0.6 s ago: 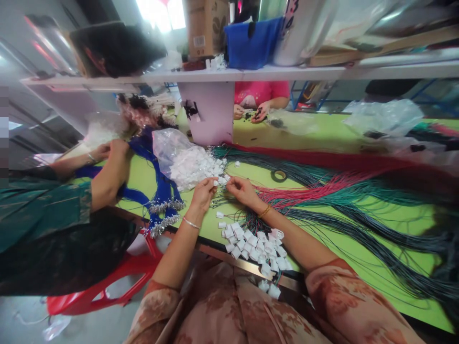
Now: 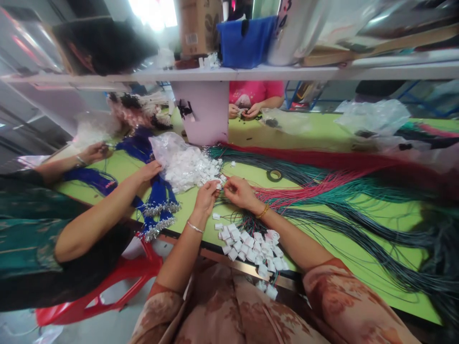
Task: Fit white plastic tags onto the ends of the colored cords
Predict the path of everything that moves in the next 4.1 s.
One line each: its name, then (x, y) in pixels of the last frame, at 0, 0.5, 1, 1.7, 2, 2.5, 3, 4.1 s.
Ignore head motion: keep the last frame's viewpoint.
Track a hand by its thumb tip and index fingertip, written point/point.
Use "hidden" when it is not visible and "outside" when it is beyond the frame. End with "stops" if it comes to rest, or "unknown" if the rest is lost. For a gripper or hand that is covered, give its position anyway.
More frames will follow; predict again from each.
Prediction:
right hand: (226, 190)/(227, 192) (226, 189)/(227, 193) (234, 184)/(235, 186) (230, 188)/(231, 191) (229, 189)/(231, 192) (226, 189)/(228, 191) (230, 189)/(231, 190) (228, 171)/(228, 171)

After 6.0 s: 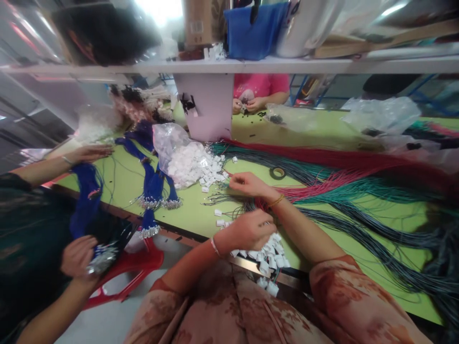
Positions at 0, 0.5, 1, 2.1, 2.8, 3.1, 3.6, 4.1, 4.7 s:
white plastic tag: hidden hidden (196, 180) (211, 180) (217, 182) (219, 183) stops
left hand: (270, 233)/(273, 235) (204, 192)/(208, 194) (202, 179)/(199, 177) (210, 177)/(209, 178) (217, 179)/(215, 181) (219, 180)/(216, 182) (218, 183)/(216, 185) (218, 183)/(218, 184) (219, 182)/(219, 182)
right hand: (231, 187)/(232, 189) (228, 195)/(227, 197) (227, 195)/(227, 196) (217, 182)/(218, 185) (221, 183)/(224, 188) (222, 184)/(225, 189) (235, 183)/(235, 185) (237, 179)/(237, 181) (229, 176)/(231, 177)

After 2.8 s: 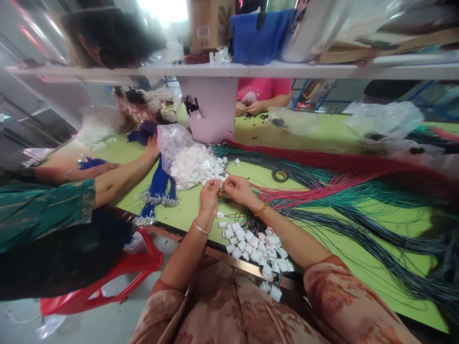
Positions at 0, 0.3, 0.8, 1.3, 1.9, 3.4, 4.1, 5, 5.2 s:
left hand: (220, 181)/(218, 183) (222, 182)/(219, 184) (221, 185)/(219, 187) (221, 185)/(221, 185) (222, 184)/(222, 184) (223, 184)/(223, 182) (228, 186)/(228, 185) (226, 185)/(226, 185) (224, 185)/(224, 184)
right hand: (224, 185)/(227, 189) (225, 185)/(228, 191) (238, 185)/(238, 187) (240, 181)/(240, 183) (232, 178)/(233, 179) (231, 182)/(232, 184) (233, 180)/(234, 184) (229, 172)/(229, 174) (224, 175)/(224, 176)

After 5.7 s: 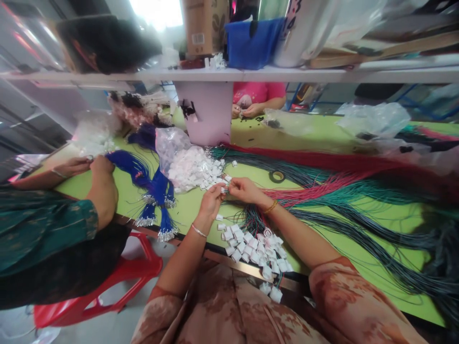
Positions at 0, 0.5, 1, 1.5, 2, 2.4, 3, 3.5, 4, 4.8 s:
left hand: (224, 187)/(224, 186) (226, 187)/(227, 186) (273, 253)/(283, 244) (210, 191)/(212, 190) (217, 181)/(217, 181) (221, 183)/(220, 184) (219, 186)/(218, 187) (217, 185)/(217, 186) (219, 185)/(217, 180) (223, 185)/(222, 183)
right hand: (231, 190)/(233, 193) (230, 192)/(233, 195) (223, 200)/(225, 200) (227, 197)/(226, 199) (227, 187)/(229, 188) (227, 190)/(228, 192) (228, 185)/(229, 189) (235, 183)/(236, 186) (228, 187)/(229, 189) (229, 190)/(230, 190)

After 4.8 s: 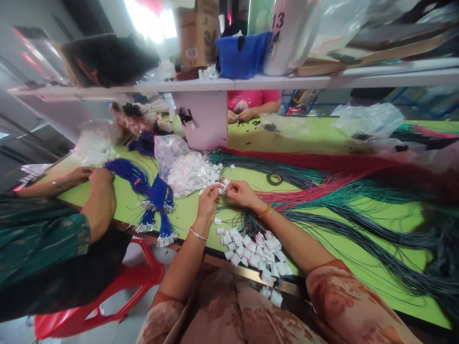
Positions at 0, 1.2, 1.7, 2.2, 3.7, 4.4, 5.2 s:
black tape roll: (274, 179) (274, 179) (274, 179) (274, 179) (234, 191) (236, 199) (238, 207)
left hand: (221, 189)/(220, 187) (220, 190)/(219, 187) (222, 190)/(221, 189) (227, 191)/(227, 190) (230, 185)/(228, 194) (238, 197)/(239, 201) (235, 194)/(231, 201)
right hand: (227, 194)/(228, 194) (223, 179)/(224, 180) (229, 192)/(232, 196) (228, 192)/(234, 196) (237, 196)/(239, 199) (230, 189)/(233, 193) (237, 194)/(239, 206)

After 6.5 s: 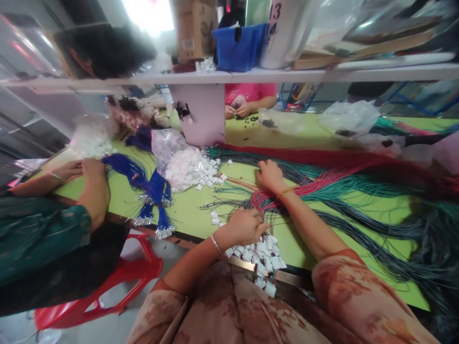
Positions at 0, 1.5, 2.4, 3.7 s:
left hand: (268, 226)/(259, 228) (210, 181)/(208, 180) (216, 186)/(215, 184) (212, 184)/(211, 183)
right hand: (258, 170)/(259, 167) (219, 183)/(220, 186) (219, 189)/(221, 192) (222, 187)/(224, 191)

